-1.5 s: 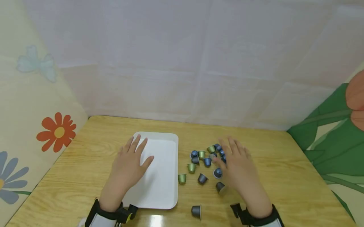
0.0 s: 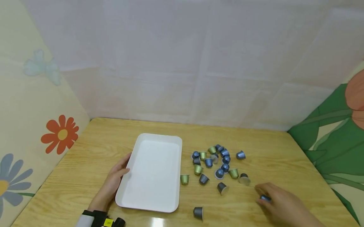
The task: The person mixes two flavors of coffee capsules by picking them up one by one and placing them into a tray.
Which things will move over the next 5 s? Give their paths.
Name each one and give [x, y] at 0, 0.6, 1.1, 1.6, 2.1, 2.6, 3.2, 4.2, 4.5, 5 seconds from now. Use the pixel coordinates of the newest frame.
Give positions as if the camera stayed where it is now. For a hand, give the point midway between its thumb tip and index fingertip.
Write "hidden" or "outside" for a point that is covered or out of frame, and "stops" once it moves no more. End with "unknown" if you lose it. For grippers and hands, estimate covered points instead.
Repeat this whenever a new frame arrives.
blue coffee capsule: [265, 198] [258, 195] [230, 180] [210, 176] [194, 177] [178, 177] [165, 184] [165, 188] stops
right hand: [263, 196] [259, 198] [234, 182] [214, 177] [199, 178] [184, 178] [171, 186] [170, 188] [174, 189] [193, 191]

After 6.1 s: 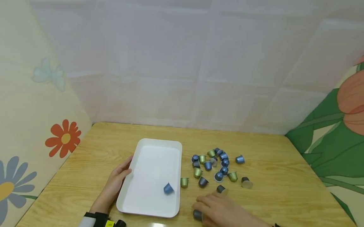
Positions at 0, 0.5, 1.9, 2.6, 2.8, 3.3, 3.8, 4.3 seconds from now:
dark gray coffee capsule: [197, 215] [197, 217] [200, 192] [183, 179] [181, 178] [176, 175] [168, 178] [159, 189]
right hand: [203, 216] [203, 221] [205, 195] [189, 182] [187, 182] [182, 178] [175, 182] [165, 192]

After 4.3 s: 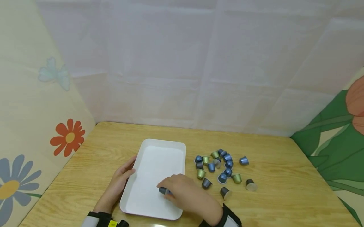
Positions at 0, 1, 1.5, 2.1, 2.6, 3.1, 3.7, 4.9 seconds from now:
dark gray coffee capsule: [164, 190] [156, 192] stops
green coffee capsule: [201, 174] [201, 174] [201, 174] [201, 174] [201, 174] [201, 174] [199, 171] [199, 167]
right hand: [168, 193] [168, 198] [178, 183] [193, 168] [203, 170] [205, 172] [203, 174] [203, 170]

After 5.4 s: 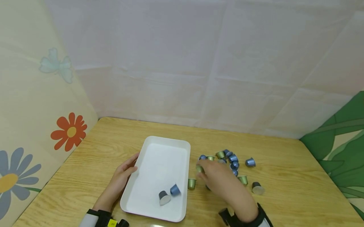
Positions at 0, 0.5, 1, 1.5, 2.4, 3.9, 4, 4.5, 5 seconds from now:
green coffee capsule: [200, 169] [192, 179] [181, 192] [175, 200] [166, 212] stops
right hand: [203, 172] [197, 182] [185, 198] [176, 213] [172, 214] [202, 175] [203, 176] [211, 176] [211, 178]

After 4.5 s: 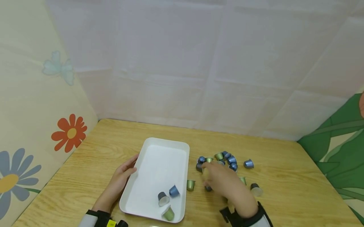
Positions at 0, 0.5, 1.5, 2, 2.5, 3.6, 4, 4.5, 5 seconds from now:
dark gray coffee capsule: [208, 188] [208, 188] [208, 185] [207, 184] [206, 185] [205, 183] [199, 179] [193, 180] [184, 190]
right hand: [210, 176] [210, 179] [210, 184] [210, 186] [211, 186] [209, 180] [203, 180] [196, 181] [187, 192]

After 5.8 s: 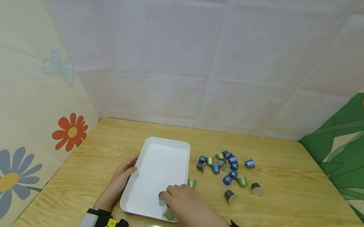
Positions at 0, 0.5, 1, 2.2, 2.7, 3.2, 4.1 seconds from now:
right hand: [170, 214] [163, 216] [161, 217] [190, 184] [196, 183] [198, 184] [197, 189]

